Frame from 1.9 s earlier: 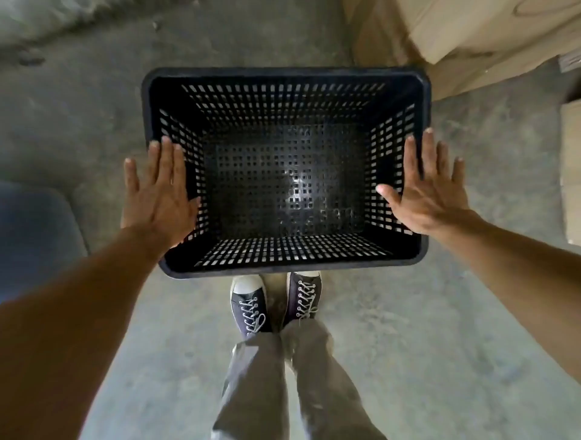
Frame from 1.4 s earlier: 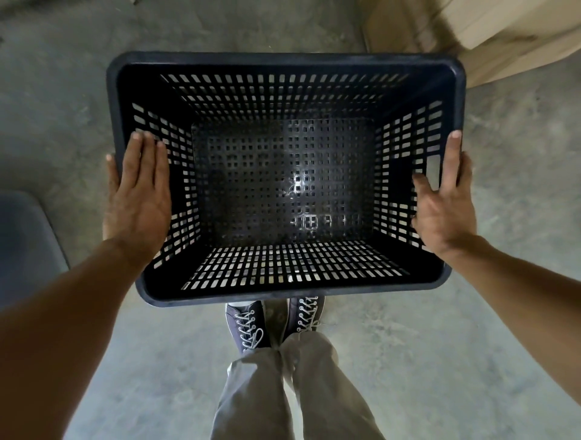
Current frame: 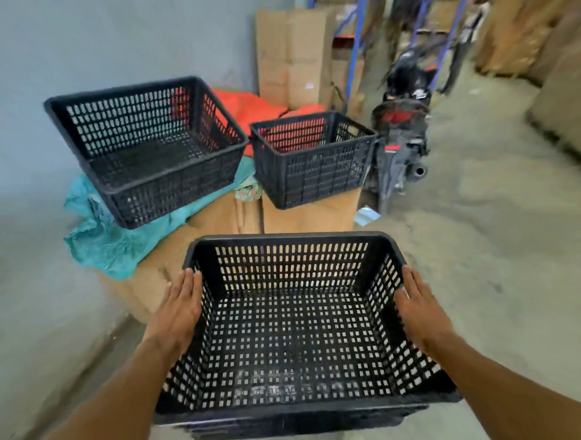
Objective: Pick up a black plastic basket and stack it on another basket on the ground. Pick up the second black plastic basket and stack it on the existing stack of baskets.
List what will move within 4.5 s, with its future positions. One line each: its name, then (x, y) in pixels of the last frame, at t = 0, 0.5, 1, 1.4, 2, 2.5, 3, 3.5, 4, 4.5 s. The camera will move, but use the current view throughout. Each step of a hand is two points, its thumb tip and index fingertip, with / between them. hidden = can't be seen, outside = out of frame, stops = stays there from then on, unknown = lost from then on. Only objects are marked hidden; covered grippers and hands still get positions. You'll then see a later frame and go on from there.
shallow black plastic basket: (298, 334) (456, 237) (447, 236) (423, 255) (414, 262) stops
left hand: (189, 313)/(193, 265) (387, 213)/(377, 203) (387, 221)/(396, 201) (379, 243)/(386, 227) (373, 257)/(378, 241) (387, 261)/(376, 243) (405, 207)/(387, 199) (374, 122)/(353, 112) (323, 109)/(301, 103) (290, 121)/(276, 108)
right hand: (403, 309)/(396, 284) (560, 305)/(552, 269) (518, 257)/(509, 242) (475, 280)/(471, 268) (458, 282)/(455, 275) (447, 281)/(453, 275) (444, 220)/(447, 217) (418, 125)/(417, 124) (370, 104)/(372, 106) (343, 110)/(344, 110)

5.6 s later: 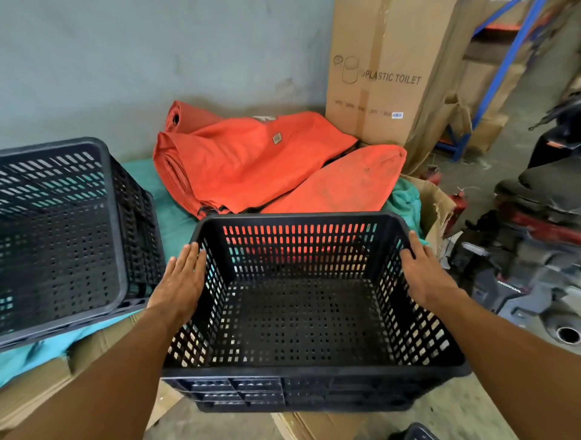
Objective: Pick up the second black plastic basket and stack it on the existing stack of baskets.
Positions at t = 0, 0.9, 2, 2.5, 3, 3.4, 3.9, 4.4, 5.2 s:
black perforated plastic basket: (307, 308) outside outside outside outside outside outside outside outside
left hand: (181, 283)/(200, 244) outside/(375, 384) outside outside outside outside outside outside outside
right hand: (417, 280)/(404, 250) outside outside outside outside outside outside outside outside

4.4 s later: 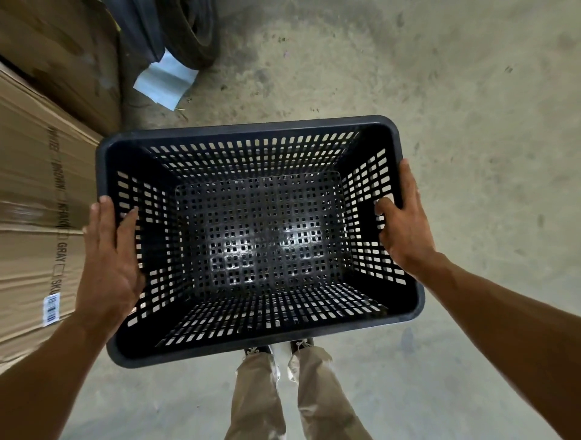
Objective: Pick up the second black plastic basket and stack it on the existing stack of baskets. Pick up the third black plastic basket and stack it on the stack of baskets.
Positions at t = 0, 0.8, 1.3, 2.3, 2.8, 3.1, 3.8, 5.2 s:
black perforated plastic basket: (259, 238) (243, 235) stops
left hand: (130, 268)/(129, 210) (158, 262)/(124, 219) (156, 262)/(114, 202) unknown
right hand: (382, 235)/(378, 218) (358, 227)/(362, 214) (350, 231)/(351, 204) unknown

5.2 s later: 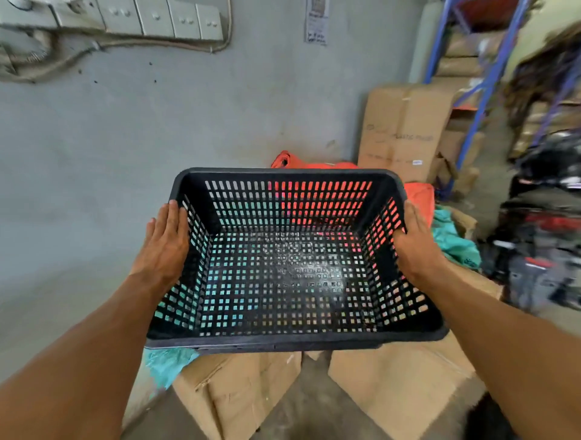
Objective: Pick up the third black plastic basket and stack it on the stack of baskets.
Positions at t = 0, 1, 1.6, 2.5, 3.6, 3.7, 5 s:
black perforated plastic basket: (292, 263) outside outside outside outside stops
left hand: (160, 252)/(178, 204) outside outside (564, 335)/(580, 311) (556, 349)/(573, 318) (555, 348)/(572, 317) outside
right hand: (412, 260)/(407, 246) outside outside outside outside outside outside

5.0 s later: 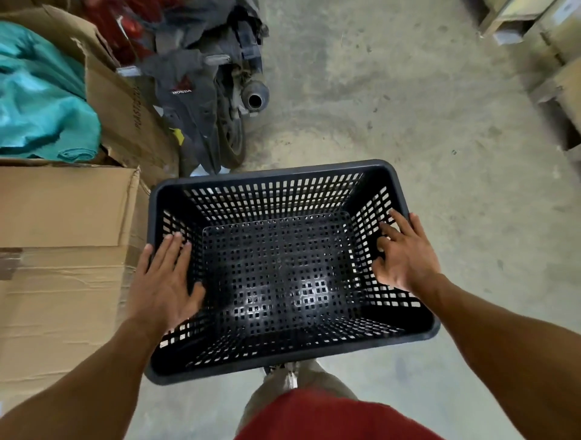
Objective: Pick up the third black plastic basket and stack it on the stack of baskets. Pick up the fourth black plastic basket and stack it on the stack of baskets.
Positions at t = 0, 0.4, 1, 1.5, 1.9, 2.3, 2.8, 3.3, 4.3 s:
left hand: (201, 280)/(181, 245) (209, 292)/(176, 248) outside unknown
right hand: (373, 258)/(379, 244) (366, 264)/(378, 226) outside/(369, 426) unknown

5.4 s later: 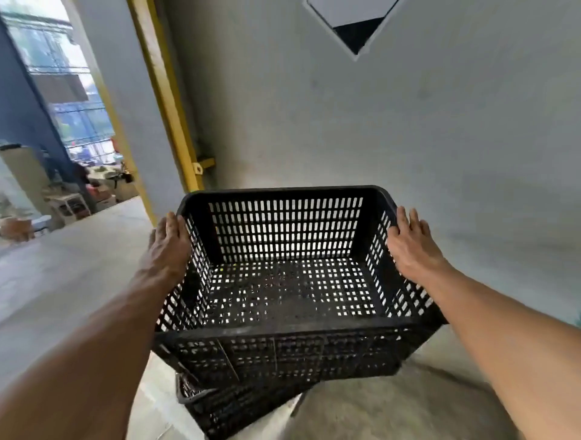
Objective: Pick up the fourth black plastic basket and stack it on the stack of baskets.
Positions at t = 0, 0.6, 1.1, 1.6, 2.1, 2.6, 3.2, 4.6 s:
deep black plastic basket: (292, 286) outside hidden hidden hidden hidden hidden hidden
left hand: (169, 245)/(171, 210) outside/(554, 393) unknown

